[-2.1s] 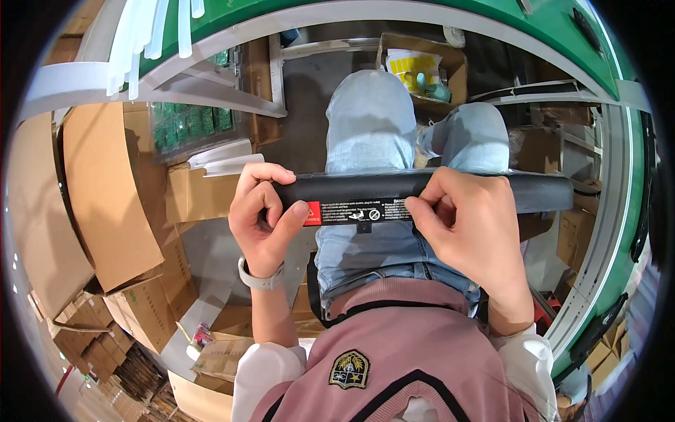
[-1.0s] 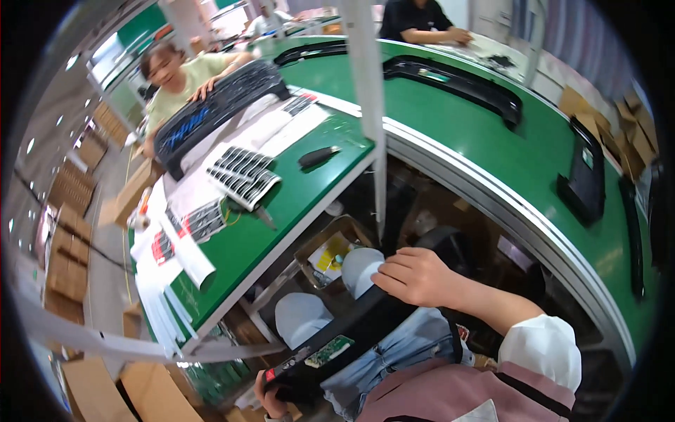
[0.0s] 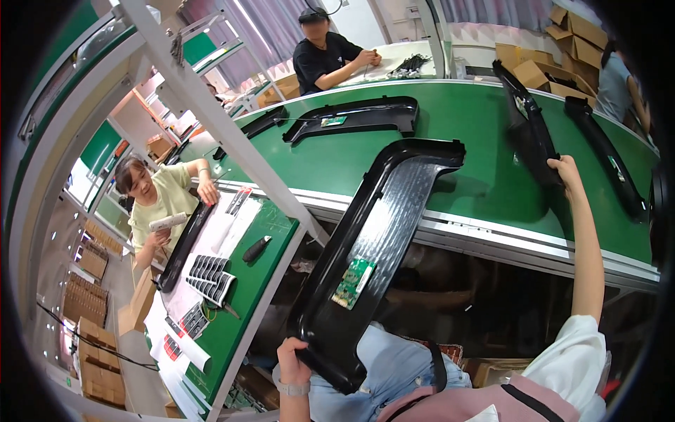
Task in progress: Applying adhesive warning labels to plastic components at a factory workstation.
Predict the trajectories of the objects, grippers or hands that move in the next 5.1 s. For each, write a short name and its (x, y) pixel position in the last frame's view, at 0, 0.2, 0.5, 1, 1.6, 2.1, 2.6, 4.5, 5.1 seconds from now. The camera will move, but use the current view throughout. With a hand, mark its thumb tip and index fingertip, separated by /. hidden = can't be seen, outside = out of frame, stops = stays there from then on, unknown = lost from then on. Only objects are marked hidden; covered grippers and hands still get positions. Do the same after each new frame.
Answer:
black plastic panel with circuit board: (369, 248) (410, 223) (470, 138) stops
black plastic panel with circuit board: (527, 121) (553, 114) (536, 111) (343, 366) (330, 386) (303, 396) (346, 380) stops
curled white label backing sheet: (188, 346) (188, 346) (188, 346) (188, 346) (188, 346) (183, 341) (193, 335) (248, 419) (249, 394)
left hand: (298, 344)/(304, 335) (332, 298)/(341, 290) (435, 182)/(429, 177) (237, 382)/(259, 360) (292, 410)/(287, 408) (260, 411)/(253, 409) (265, 393)/(263, 392) (248, 375)/(250, 390) (218, 349)/(230, 367)
right hand: (551, 160)/(550, 161) (566, 161)/(566, 167) (570, 155)/(564, 146) (430, 291)/(403, 288) (213, 351)/(206, 341) (217, 373)/(200, 369) (202, 339)/(190, 320) (250, 363)/(240, 362) (257, 352)/(250, 348)

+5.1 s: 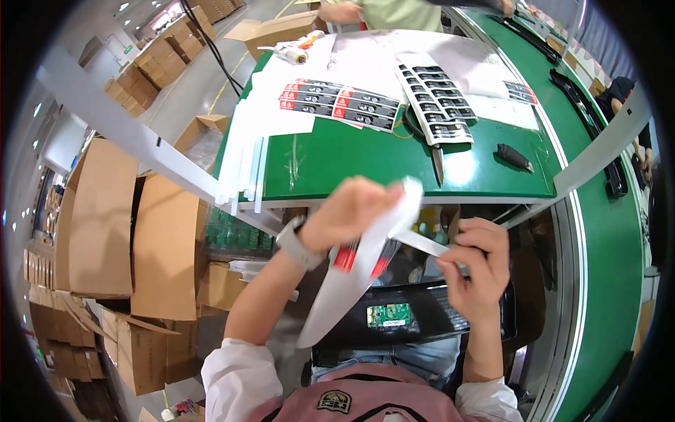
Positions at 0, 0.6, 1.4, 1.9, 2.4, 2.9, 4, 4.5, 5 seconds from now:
black plastic panel with circuit board: (406, 316) (410, 312) (396, 286) (381, 288) (377, 290) (377, 290) (378, 289) (373, 288) (406, 293)
curled white label backing sheet: (356, 264) (324, 125) stops
red and black warning label: (422, 244) (435, 255) (392, 312) (352, 290) (350, 298) (350, 297) (348, 297) (339, 294) (337, 295)
left hand: (402, 190)/(373, 209) (369, 262)/(363, 241) (348, 290)/(346, 267) (318, 287)/(319, 289) (321, 290)/(312, 291) (323, 289)/(314, 291) (321, 287)/(299, 293) (319, 284)/(299, 292) (312, 300)/(305, 272)
right hand: (445, 258)/(455, 254) (454, 296)/(452, 273) (425, 319)/(432, 312) (391, 291)/(395, 288) (385, 297)/(392, 300) (385, 299)/(390, 299) (382, 298)/(388, 300) (356, 323)/(345, 285) (449, 300)/(442, 279)

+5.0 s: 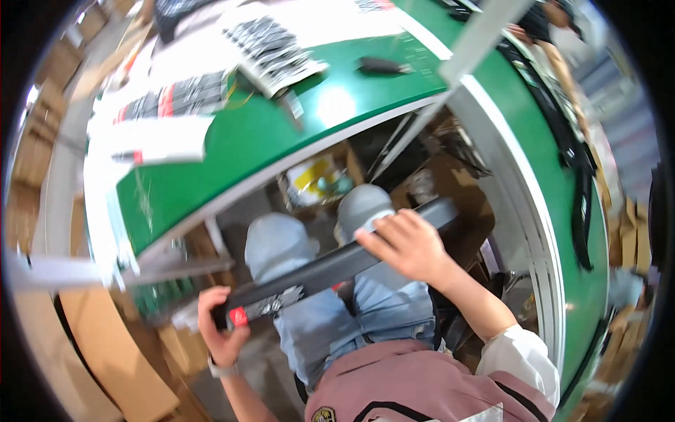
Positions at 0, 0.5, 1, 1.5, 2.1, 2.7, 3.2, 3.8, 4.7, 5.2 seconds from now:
black plastic panel with circuit board: (332, 269) (370, 258) (524, 209) (586, 343) stops
black plastic panel with circuit board and wire: (540, 95) (540, 95) (540, 95) (540, 95) (525, 67) (596, 98) (595, 219) (466, 274) (538, 117) (516, 106)
left hand: (248, 324)/(224, 300) (234, 310)/(236, 291) (512, 219)/(510, 220) (569, 244)/(559, 233) (300, 276)/(305, 288) (321, 271)/(321, 273) (442, 174)/(391, 100) (249, 258)/(230, 224) (484, 112)/(486, 111) (456, 102)/(458, 102)
right hand: (385, 248)/(364, 233) (569, 223)/(589, 209) (594, 326)/(606, 321) (602, 211)/(606, 199) (546, 122)/(541, 120) (626, 157)/(625, 153) (595, 348)/(614, 335) (571, 280)/(583, 243) (540, 279)/(537, 277) (572, 215)/(577, 207)

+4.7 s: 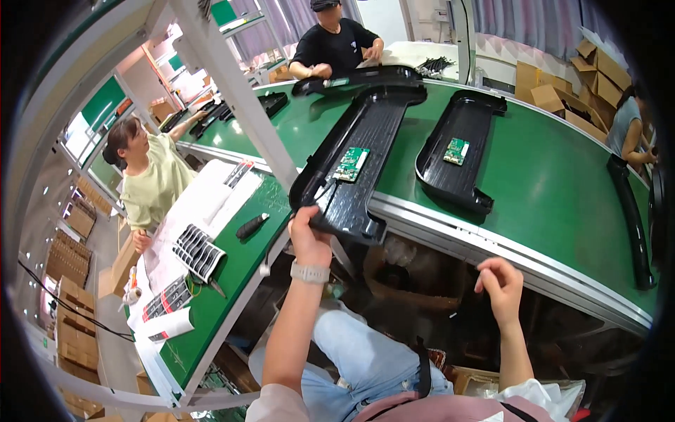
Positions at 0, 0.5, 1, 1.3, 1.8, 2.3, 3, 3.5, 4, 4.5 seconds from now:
black plastic panel with circuit board and wire: (355, 160) (357, 158) (360, 157) (369, 140) (347, 133) stops
black plastic panel with circuit board and wire: (359, 79) (359, 79) (327, 101) (329, 99) (312, 104) (334, 105) (405, 113) (341, 321) (334, 360) (334, 360)
curled white label backing sheet: (167, 326) (167, 326) (167, 326) (167, 326) (167, 326) (167, 326) (167, 326) (167, 326) (164, 326) (191, 346)
red and black warning label: hidden hidden hidden hidden hidden (158, 333) (158, 333) (158, 333) (158, 333) (183, 342)
left hand: (312, 206)/(315, 203) (313, 205)/(317, 202) (327, 200)/(323, 195) (362, 164)/(331, 157) (386, 172)/(345, 154) (370, 165)/(326, 154) (388, 233)/(351, 175) (275, 386)/(280, 347) (274, 376)/(272, 369) (179, 345)/(180, 340)
right hand: (484, 271)/(480, 271) (444, 200)/(439, 190) (354, 101)/(353, 90) (331, 108)/(327, 101) (305, 132)/(307, 122) (305, 96)/(309, 87) (449, 263)/(445, 258) (351, 394)/(338, 389) (182, 317)/(171, 305) (232, 363)/(214, 347)

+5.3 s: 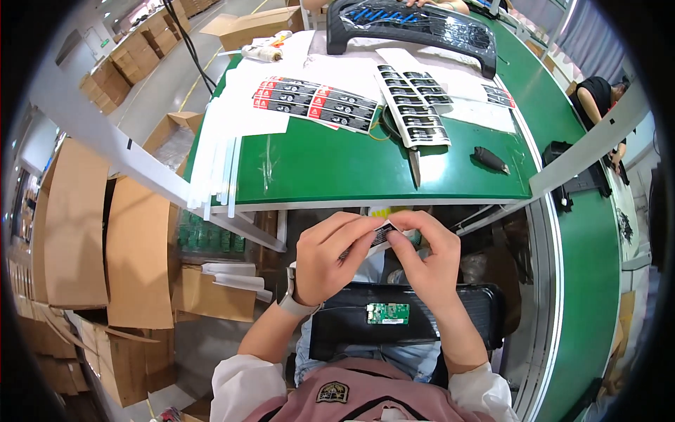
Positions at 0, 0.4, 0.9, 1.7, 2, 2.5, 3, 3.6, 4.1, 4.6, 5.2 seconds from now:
black plastic panel with circuit board and wire: (404, 319) (404, 319) (404, 319) (404, 319) (404, 319) (395, 315) (386, 303) (380, 301) (376, 297) stops
curled white label backing sheet: (374, 232) (366, 228) (390, 235) (291, 139) stops
red and black warning label: (378, 234) hidden hidden (397, 237) (417, 273) (434, 293) (372, 299) (355, 305) stops
left hand: (369, 234)/(379, 220) (381, 242)/(386, 232) (380, 244)/(383, 235) (240, 106)/(242, 109) (244, 111)/(232, 109) (350, 288)/(351, 281) (329, 316)/(341, 278) (329, 295)/(316, 295) (326, 292)/(312, 294) (328, 295)/(311, 296) (325, 295)/(302, 292)
right hand: (390, 235)/(390, 222) (397, 236)/(398, 226) (400, 246)/(399, 239) (440, 250)/(450, 249) (453, 274)/(461, 272) (468, 297)/(472, 298) (408, 309)/(415, 305) (389, 313)/(396, 314) (386, 310)/(393, 312) stops

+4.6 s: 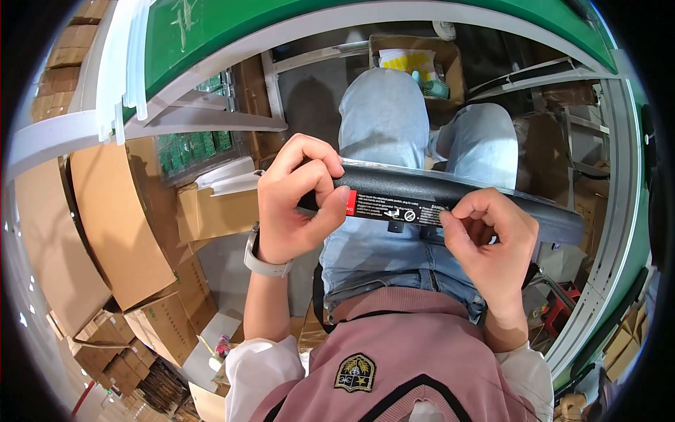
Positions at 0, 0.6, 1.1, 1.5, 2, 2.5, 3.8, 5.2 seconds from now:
black plastic panel with circuit board and wire: (435, 196) (431, 196) (425, 193) (460, 194) (450, 140) (632, 142) (643, 203) (643, 203)
black plastic panel with circuit board: hidden hidden hidden hidden (632, 302) hidden (540, 273) (449, 229)
red and black warning label: (392, 210) (387, 211) (389, 206) (369, 189) hidden hidden hidden hidden
left hand: (344, 195)/(315, 204) (340, 194)/(299, 200) (336, 189)/(296, 201) (318, 178)/(297, 167) (270, 155)/(282, 125) (584, 116)/(584, 122) (375, 181)/(425, 152) outside
right hand: (448, 213)/(462, 218) (442, 213)/(459, 218) (457, 204)/(486, 185) (478, 226)/(471, 186) (597, 318)/(608, 324) (604, 371)/(599, 378) (539, 365)/(552, 368) outside

